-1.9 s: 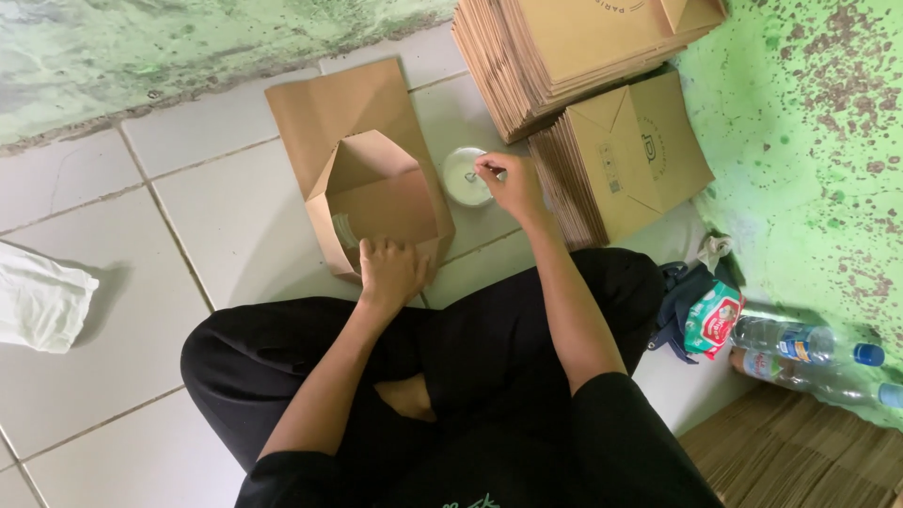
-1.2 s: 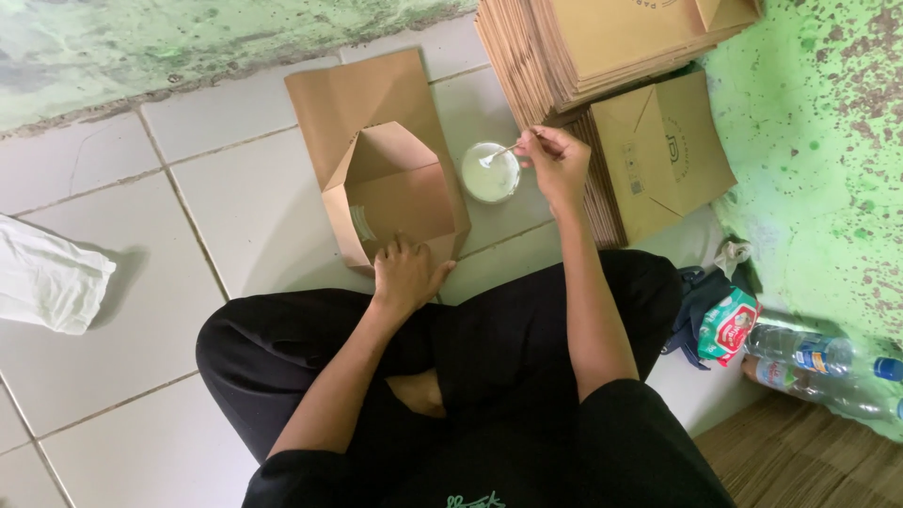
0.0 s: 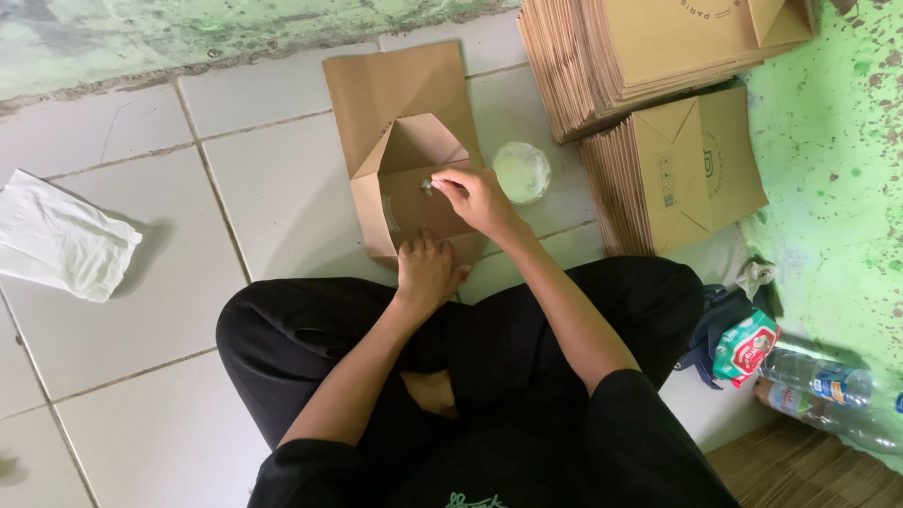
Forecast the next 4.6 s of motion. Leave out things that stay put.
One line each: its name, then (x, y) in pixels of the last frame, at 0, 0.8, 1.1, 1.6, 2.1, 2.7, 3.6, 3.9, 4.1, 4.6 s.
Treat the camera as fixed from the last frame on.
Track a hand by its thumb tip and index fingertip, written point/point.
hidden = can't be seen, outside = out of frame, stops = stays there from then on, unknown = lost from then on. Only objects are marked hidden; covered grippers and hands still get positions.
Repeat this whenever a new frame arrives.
small thin glue brush: (436, 182) (438, 194) (442, 206) (449, 193) (444, 183) (549, 158) (540, 174) (551, 163) (551, 163) (476, 193)
left hand: (470, 272)/(442, 247) (467, 272)/(441, 249) (466, 273)/(439, 251) (465, 274)/(439, 253) (465, 274)/(439, 251) (469, 266)/(438, 256) (473, 260)/(441, 251) (474, 260)/(442, 251) (478, 254)/(442, 246) (488, 252)/(442, 249)
right hand: (435, 181)/(430, 183) (436, 191)/(433, 195) (436, 205)/(435, 208) (446, 189)/(448, 201) (444, 185)/(445, 196) (556, 146)/(558, 144) (537, 172)/(538, 165) (557, 153)/(563, 145) (563, 149)/(569, 137) (472, 190)/(472, 190)

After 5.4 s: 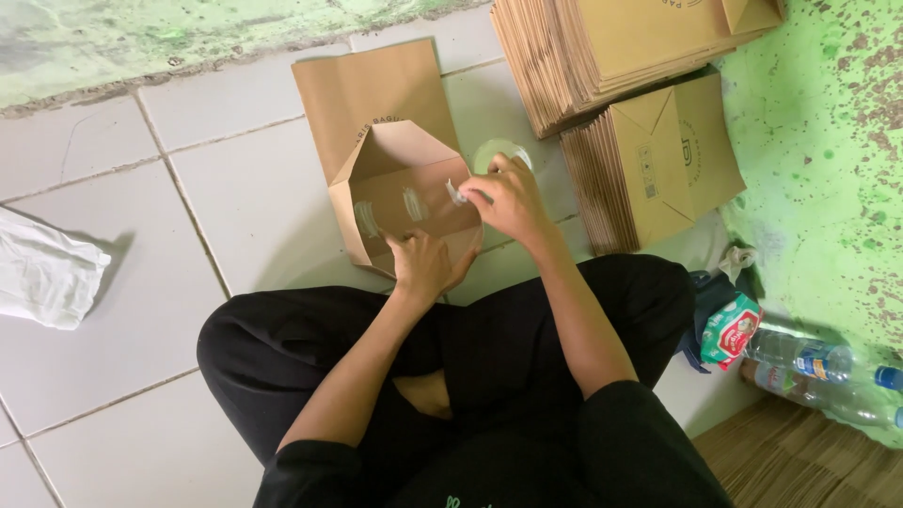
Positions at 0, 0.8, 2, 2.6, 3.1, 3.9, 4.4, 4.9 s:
brown paper bag with unglued bottom flaps: (387, 158) (387, 157) (388, 158) (386, 159) (387, 160) (400, 163) stops
small thin glue brush: (466, 193) (458, 194) (490, 158) (495, 168) stops
left hand: (475, 251)/(429, 249) (473, 251)/(428, 248) (464, 252)/(427, 250) (442, 261)/(422, 249) (432, 260)/(421, 250) (426, 244)/(430, 233) (350, 200)/(357, 190) (384, 236)/(373, 195)
right hand: (464, 190)/(473, 199) (454, 189)/(467, 202) (498, 148)/(499, 147) (555, 150)/(556, 130) (461, 197)/(448, 196) (470, 227)/(448, 185) (453, 229)/(438, 193) (453, 226)/(426, 186)

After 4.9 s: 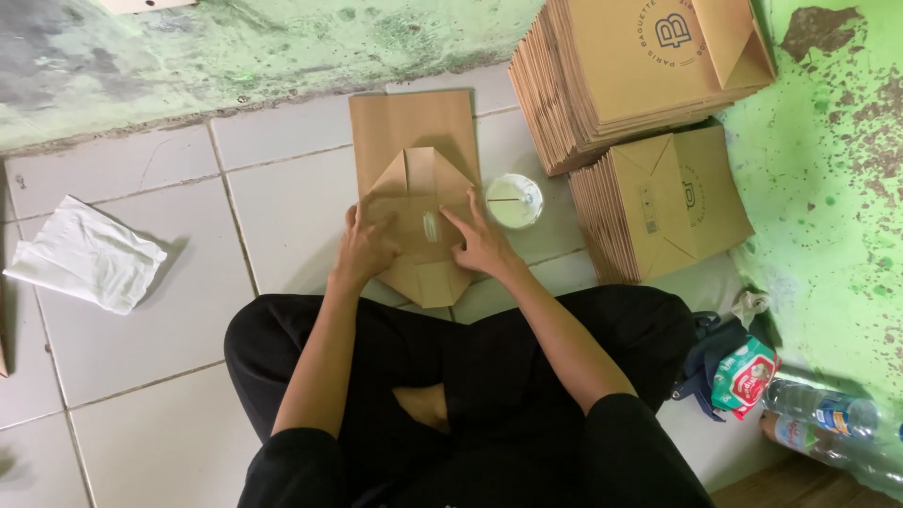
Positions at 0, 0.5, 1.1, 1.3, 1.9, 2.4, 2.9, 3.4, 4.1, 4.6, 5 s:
brown paper bag with unglued bottom flaps: (419, 193) (417, 203) (417, 203) (418, 203) (433, 212) (439, 220) stops
small thin glue brush: (505, 199) (505, 199) (505, 199) (505, 197) (525, 193) (539, 180) (524, 180) (414, 222) (408, 223) (422, 204) (424, 203)
left hand: (400, 254)/(393, 217) (409, 285)/(399, 235) (399, 256)/(397, 238) (407, 251)/(396, 204) (411, 267)/(398, 206) (413, 270)/(405, 212) (407, 255)/(406, 207) (407, 257)/(410, 209) (406, 259)/(406, 202) (405, 258)/(403, 194) (405, 257)/(404, 194)
right hand: (463, 247)/(440, 210) (481, 251)/(458, 228) (514, 207)/(505, 192) (505, 203)/(502, 196) (517, 190)/(516, 185) (542, 169)/(561, 152) (527, 171)/(538, 156) (408, 222)/(406, 220) (404, 224)/(400, 222) (425, 203)/(419, 202) (423, 205)/(418, 204)

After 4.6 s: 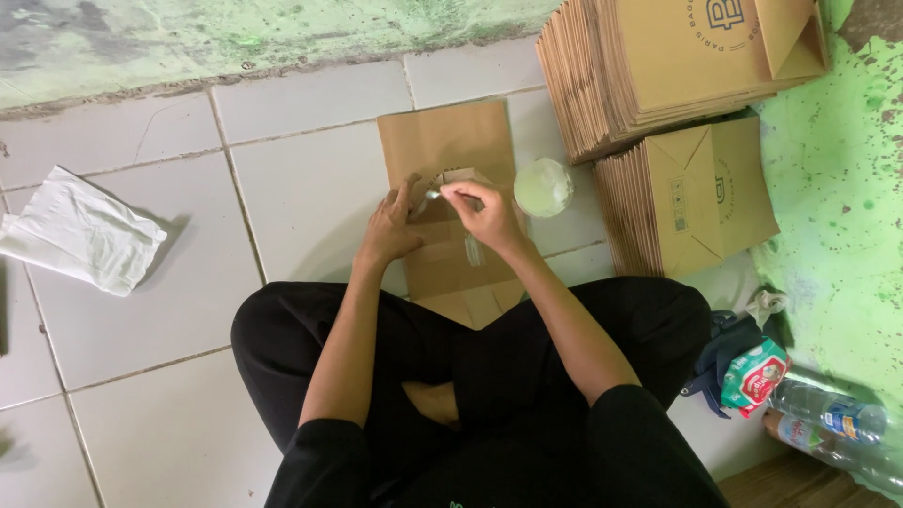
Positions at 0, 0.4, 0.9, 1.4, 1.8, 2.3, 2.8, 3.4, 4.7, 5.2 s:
brown paper bag with unglued bottom flaps: (453, 210) (453, 210) (453, 211) (454, 210) (454, 208) (454, 208) (456, 209) (457, 208) (435, 202) (435, 202)
small thin glue brush: (443, 193) (444, 192) (454, 185) (476, 175) (468, 173) (467, 176) (508, 174) (502, 181) (476, 183) (472, 183)
left hand: (419, 247)/(418, 180) (419, 246)/(420, 179) (419, 246)/(421, 187) (435, 243)/(434, 178) (437, 242)/(435, 180) (436, 243)/(433, 182) (438, 243)/(432, 180) (439, 245)/(432, 182) (418, 240)/(409, 176) (417, 240)/(409, 176)
right hand: (445, 192)/(438, 191) (442, 193)/(436, 192) (463, 175)/(468, 167) (480, 166)/(489, 167) (471, 168)/(476, 169) (469, 172)/(473, 173) (513, 165)/(517, 163) (505, 170)/(506, 170) (496, 191)/(494, 200) (491, 197)/(491, 210)

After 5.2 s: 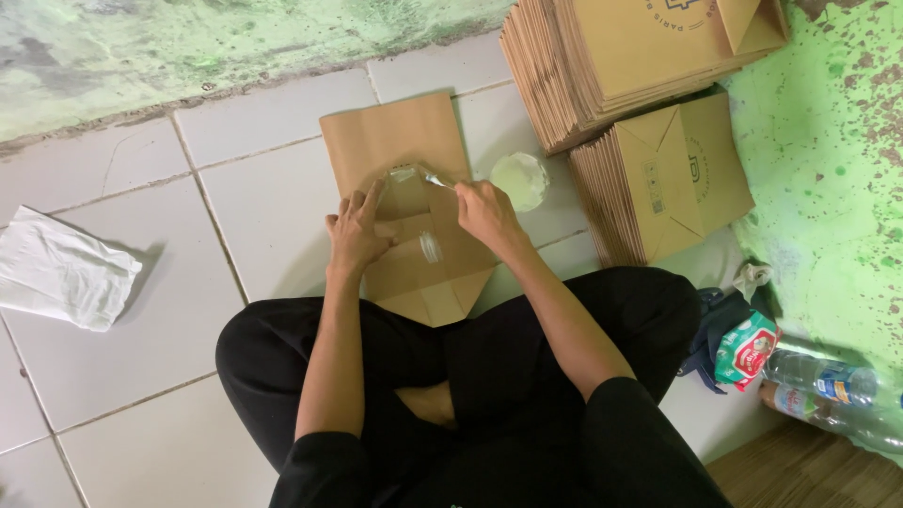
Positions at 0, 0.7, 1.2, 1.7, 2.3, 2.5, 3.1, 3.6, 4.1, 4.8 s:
brown paper bag with unglued bottom flaps: (409, 206) (409, 206) (409, 206) (408, 208) (407, 206) (409, 207) (407, 206) (409, 207) (402, 198) (398, 186)
small thin glue brush: (444, 183) (454, 189) (460, 191) (465, 197) (462, 183) (449, 189) (483, 190) (453, 192) (527, 162) (525, 180)
left hand: (396, 245)/(381, 182) (394, 245)/(381, 182) (395, 245)/(380, 183) (395, 246)/(380, 183) (392, 244)/(379, 181) (393, 245)/(379, 181) (393, 246)/(379, 181) (392, 246)/(380, 180) (389, 238)/(373, 174) (433, 266)/(418, 251)
right hand: (465, 196)/(467, 209) (476, 203)/(476, 221) (482, 205)/(483, 224) (490, 211)/(494, 229) (476, 189)/(463, 187) (457, 191)/(450, 194) (483, 190)/(484, 192) (460, 195)/(461, 205) (528, 170)/(526, 169) (527, 176)/(527, 169)

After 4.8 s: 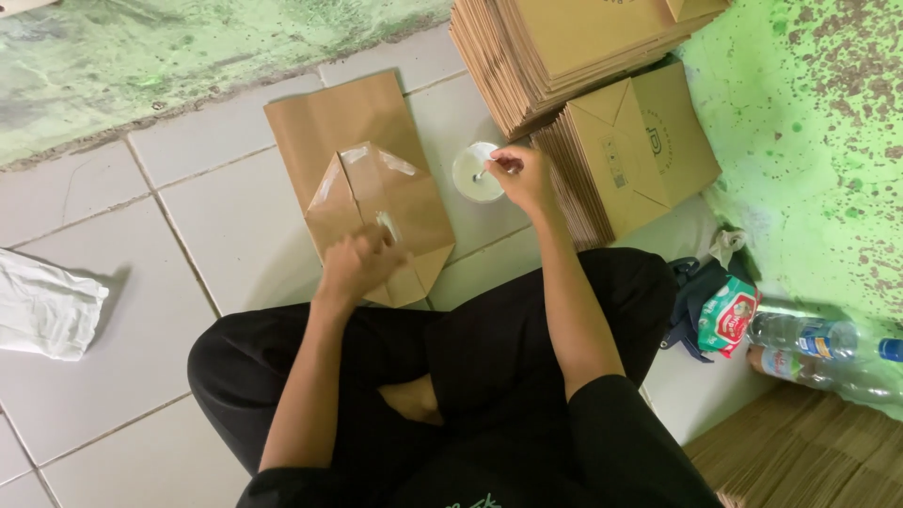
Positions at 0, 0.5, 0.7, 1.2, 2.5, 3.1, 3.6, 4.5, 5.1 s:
brown paper bag with unglued bottom flaps: (361, 188) (360, 168) (358, 160) (357, 161) (355, 163) (355, 162) (354, 161) (364, 159) (363, 159)
small thin glue brush: (487, 168) (492, 157) (510, 146) (495, 166) (435, 245) (443, 227) (447, 219) (492, 165) (500, 160)
left hand: (406, 264)/(389, 249) (425, 269)/(443, 247) (431, 259)/(440, 240) (424, 275)/(422, 241) (425, 274)/(426, 232) (421, 274)/(429, 232) (420, 267)/(429, 231) (439, 273)/(449, 230) (371, 271)/(343, 247)
right hand: (488, 164)/(488, 157) (492, 150)/(496, 139) (518, 133)/(530, 122) (498, 154)/(507, 142) (431, 242)/(429, 244) (441, 226)/(439, 223) (445, 214)/(445, 212) (494, 158)/(495, 153) (504, 151)/(512, 143)

